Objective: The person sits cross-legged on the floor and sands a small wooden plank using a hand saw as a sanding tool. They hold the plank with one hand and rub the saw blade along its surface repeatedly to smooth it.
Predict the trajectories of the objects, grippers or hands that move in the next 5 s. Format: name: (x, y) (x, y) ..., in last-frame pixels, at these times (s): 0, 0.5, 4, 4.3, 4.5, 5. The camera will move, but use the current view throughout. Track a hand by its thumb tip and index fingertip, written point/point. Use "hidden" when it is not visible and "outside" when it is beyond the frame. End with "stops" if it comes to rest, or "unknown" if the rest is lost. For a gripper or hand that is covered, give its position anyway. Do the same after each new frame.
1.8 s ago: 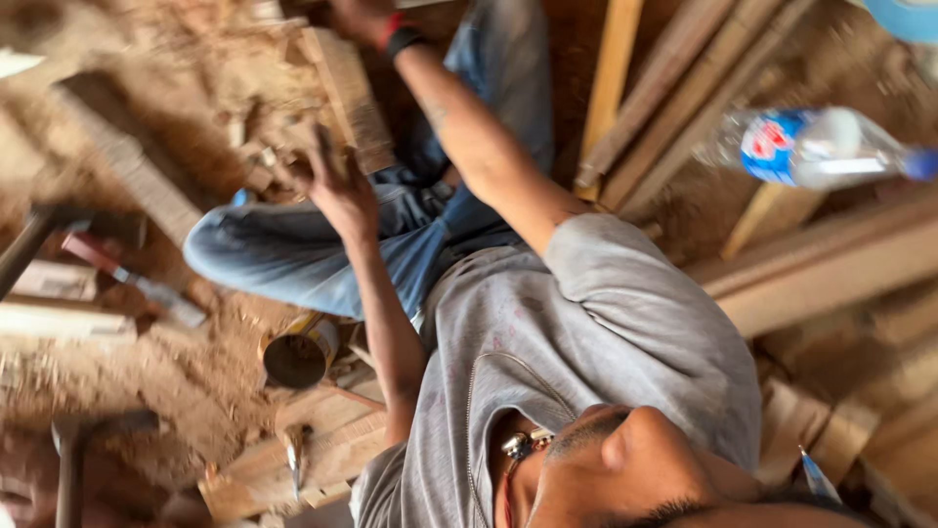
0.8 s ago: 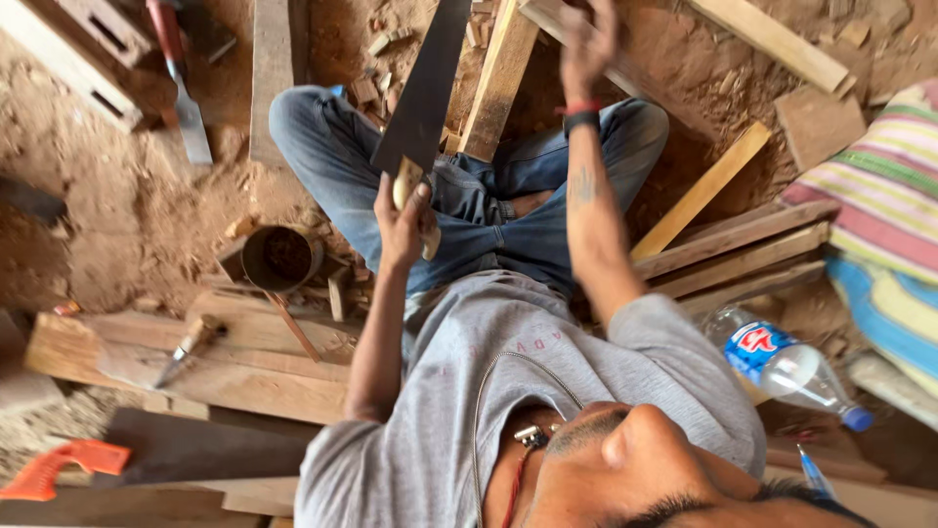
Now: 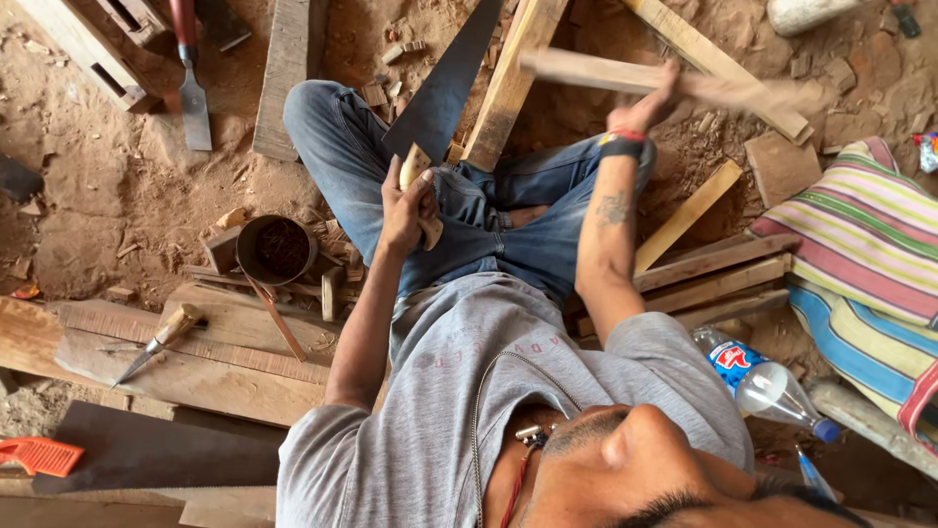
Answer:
hand saw with wooden handle: (437, 106) (433, 113) (478, 109) (476, 110) (485, 105) (497, 86)
reddish-brown wooden plank: (667, 82) hidden hidden hidden (611, 87) (607, 89)
left hand: (428, 173)/(418, 157) (428, 176)/(419, 161) (461, 186)/(452, 145) (451, 192)/(443, 152) (463, 188)/(456, 149) (476, 183)/(473, 137)
right hand: (688, 52)/(688, 52) (712, 16)/outside unknown

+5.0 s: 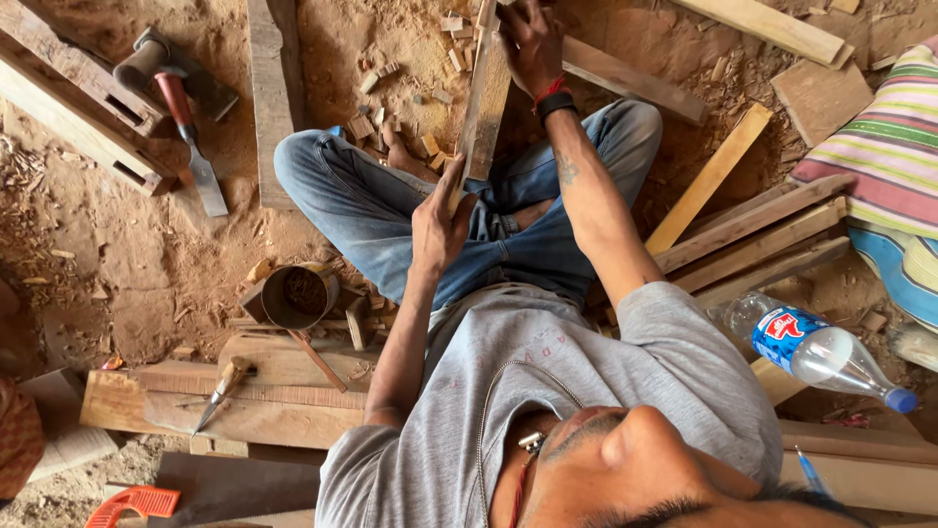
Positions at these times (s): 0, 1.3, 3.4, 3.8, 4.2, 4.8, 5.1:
hand saw with wooden handle: (472, 95) (472, 86) (461, 162) (474, 83) (471, 115) (466, 134) (485, 52)
left hand: (472, 195)/(457, 153) (471, 156)/(461, 113) (449, 277)/(439, 238) (474, 158)/(460, 107) (467, 199)/(458, 155) (458, 240)/(447, 198) (475, 153)/(467, 103)
right hand: (493, 23)/outside (493, 38)/(490, 12) unknown

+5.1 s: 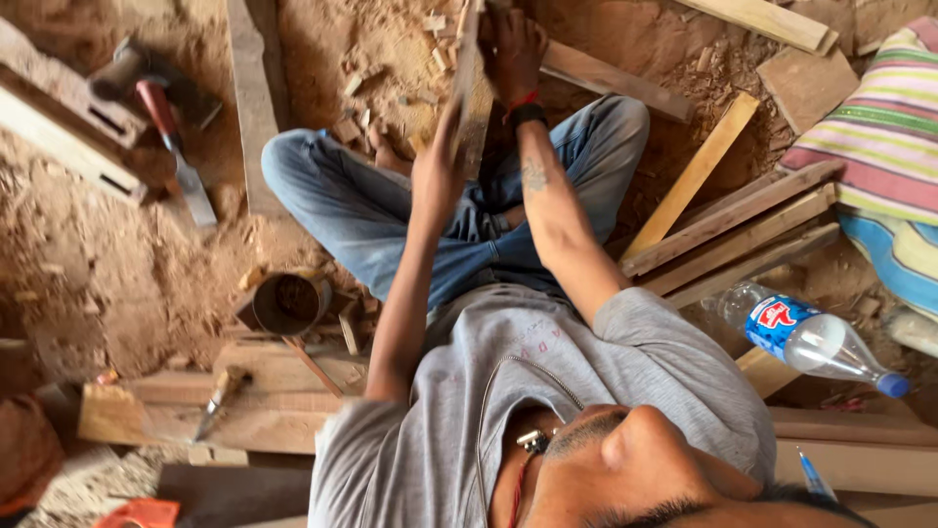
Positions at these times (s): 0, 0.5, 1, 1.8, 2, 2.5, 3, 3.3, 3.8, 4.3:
hand saw with wooden handle: (466, 51) (461, 59) (445, 145) (458, 71) (463, 40) (460, 58) (445, 146) (465, 47) (460, 58) (445, 132)
left hand: (461, 152)/(450, 103) (459, 156)/(447, 108) (436, 260)/(426, 220) (455, 177)/(443, 133) (462, 136)/(446, 85) (459, 161)/(444, 112) (438, 271)/(424, 232) (464, 131)/(447, 82) (457, 152)/(442, 101) (438, 247)/(425, 214)

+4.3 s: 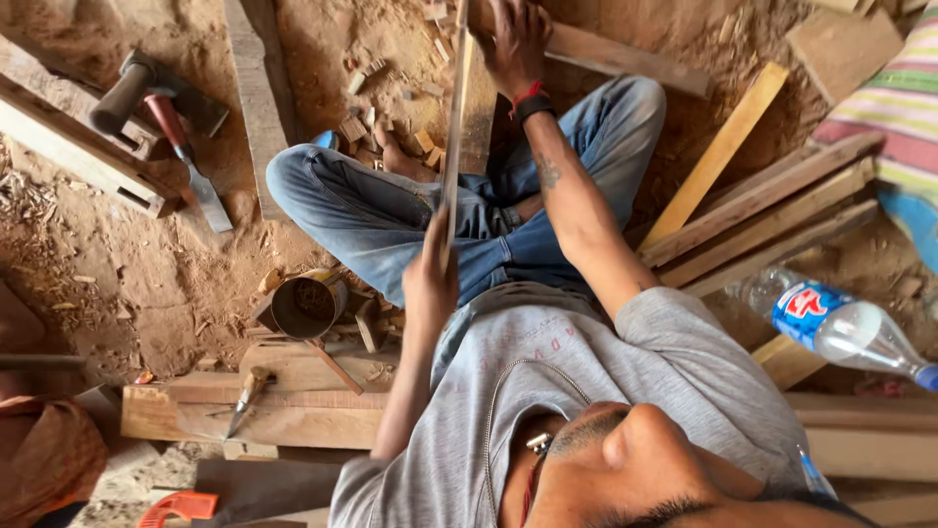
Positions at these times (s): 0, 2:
hand saw with wooden handle: (453, 129) (463, 77)
left hand: (451, 246)/(436, 214) (464, 170)/(449, 126)
right hand: (462, 20)/outside (480, 23)/outside

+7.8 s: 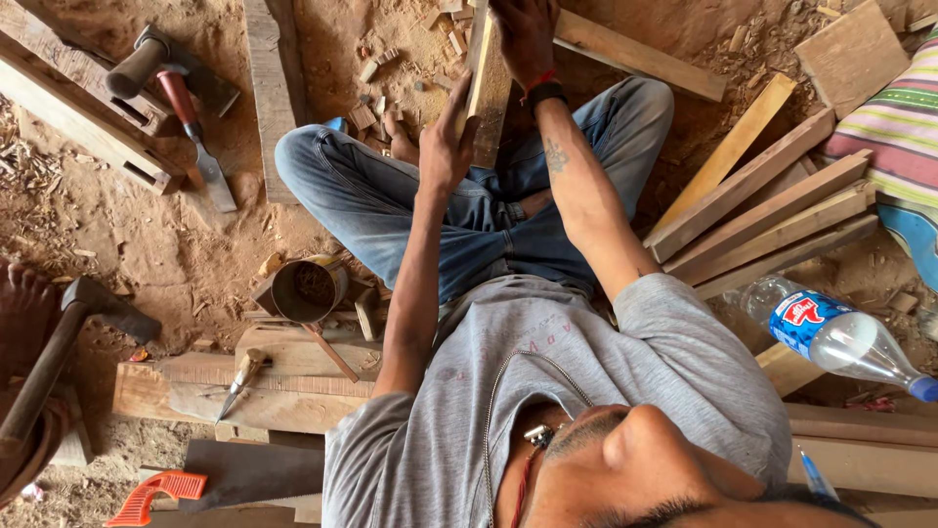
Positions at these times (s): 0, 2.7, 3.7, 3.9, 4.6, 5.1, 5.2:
hand saw with wooden handle: (476, 51) (473, 65) (461, 103) (454, 144) (461, 101) (453, 138) (459, 124)
left hand: (478, 124)/(465, 76) (472, 161)/(463, 109) (453, 227)/(442, 183) (441, 274)/(430, 235) (456, 222)/(442, 185) (437, 281)/(427, 240) (447, 259)/(435, 215)

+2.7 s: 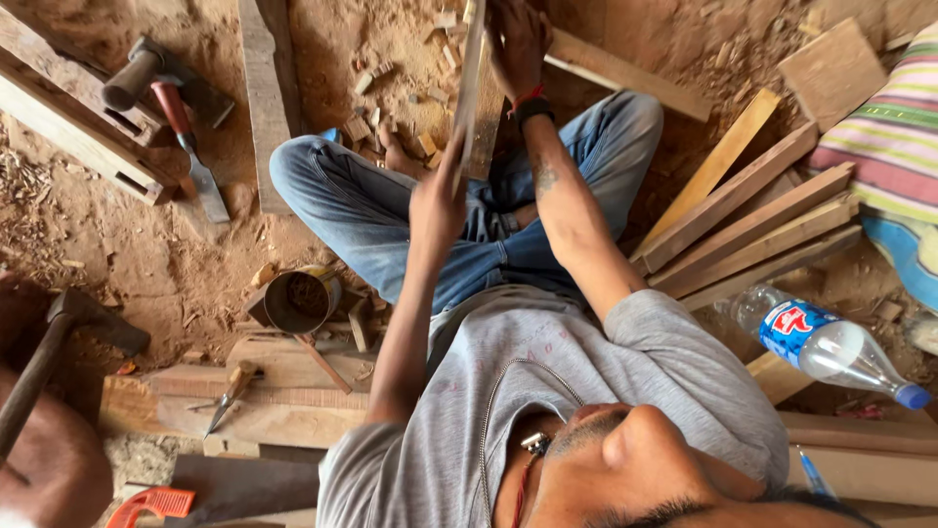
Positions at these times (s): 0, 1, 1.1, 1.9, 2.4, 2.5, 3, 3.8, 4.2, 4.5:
hand saw with wooden handle: (467, 81) (456, 118) (449, 158) (455, 116) (448, 152) (454, 139) (451, 128) (455, 137) (467, 73) (455, 112)
left hand: (466, 174)/(457, 124) (448, 240)/(436, 197) (436, 287)/(425, 248) (451, 235)/(437, 198) (432, 294)/(422, 253) (442, 272)/(430, 228) (436, 268)/(427, 227) (437, 272)/(425, 233) (461, 169)/(447, 118) (445, 224)/(435, 179)

